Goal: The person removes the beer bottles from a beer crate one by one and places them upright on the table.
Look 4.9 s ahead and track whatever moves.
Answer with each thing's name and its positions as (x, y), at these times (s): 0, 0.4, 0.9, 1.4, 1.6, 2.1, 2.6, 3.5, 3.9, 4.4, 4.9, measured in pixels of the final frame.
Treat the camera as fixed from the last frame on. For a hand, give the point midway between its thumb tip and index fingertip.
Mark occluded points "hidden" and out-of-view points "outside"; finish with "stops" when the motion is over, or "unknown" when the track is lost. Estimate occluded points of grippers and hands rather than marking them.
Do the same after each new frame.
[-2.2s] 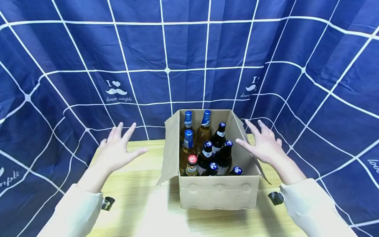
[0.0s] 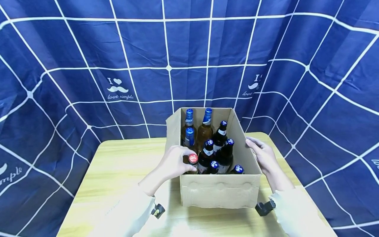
green beer bottle with red cap: (192, 167) (191, 164) (192, 145) (147, 113) (135, 125) (117, 143) (113, 139) stops
left hand: (202, 164) (203, 155) (198, 115) (146, 68) (131, 82) (114, 117) (108, 120) (105, 120) (100, 116) (138, 110) (194, 129)

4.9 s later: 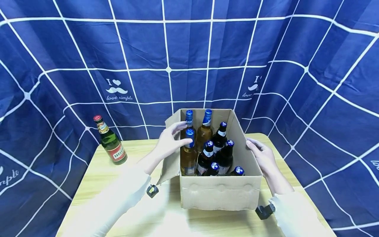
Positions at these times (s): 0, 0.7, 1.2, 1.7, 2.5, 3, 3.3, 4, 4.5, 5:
golden beer bottle with blue cap: (189, 157) (189, 159) (189, 156) (192, 123) (139, 129) (135, 139) (133, 141) (133, 142) (134, 135) (134, 135)
left hand: (194, 131) (199, 142) (198, 135) (191, 90) (137, 97) (132, 116) (130, 119) (130, 119) (123, 115) (161, 101)

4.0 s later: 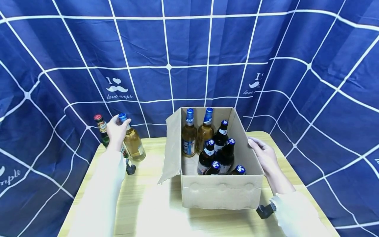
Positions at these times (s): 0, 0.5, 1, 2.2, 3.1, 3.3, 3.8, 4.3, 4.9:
golden beer bottle with blue cap: (189, 135) (189, 135) (189, 135) (189, 137) (191, 130) (189, 114) (165, 88) (150, 128) (150, 139)
left hand: (130, 117) (124, 114) (161, 100) (197, 118) (197, 102) (191, 81) (158, 45) (151, 99) (151, 117)

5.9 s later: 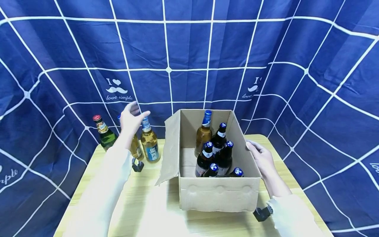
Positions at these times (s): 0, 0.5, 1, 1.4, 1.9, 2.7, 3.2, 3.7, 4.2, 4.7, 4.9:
golden beer bottle with blue cap: (204, 134) (204, 134) (204, 134) (204, 134) (205, 134) (204, 137) (196, 139) (190, 107) (169, 85) (155, 115) (149, 130)
left hand: (147, 106) (178, 87) (207, 97) (213, 112) (214, 115) (215, 128) (208, 118) (197, 78) (169, 43) (157, 85) (149, 100)

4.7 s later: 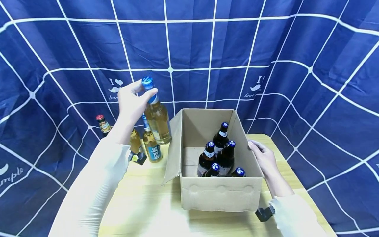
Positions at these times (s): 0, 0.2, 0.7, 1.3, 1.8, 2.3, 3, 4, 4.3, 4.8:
golden beer bottle with blue cap: (156, 115) (151, 130) (129, 158) (105, 163) (101, 162) stops
left hand: (159, 85) (151, 100) (123, 134) (96, 142) (91, 140) (83, 118) (193, 122) (229, 156) (222, 170) (220, 173)

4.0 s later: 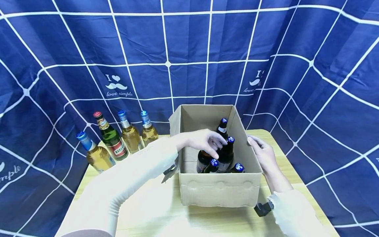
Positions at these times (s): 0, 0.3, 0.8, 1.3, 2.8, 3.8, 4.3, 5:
dark brown beer bottle with blue cap: (212, 168) (212, 168) (210, 169) (209, 168) (144, 119) (123, 160) (125, 161) (127, 167)
left hand: (228, 152) (221, 165) (219, 168) (220, 167) (140, 83) (119, 142) (122, 144) (135, 112)

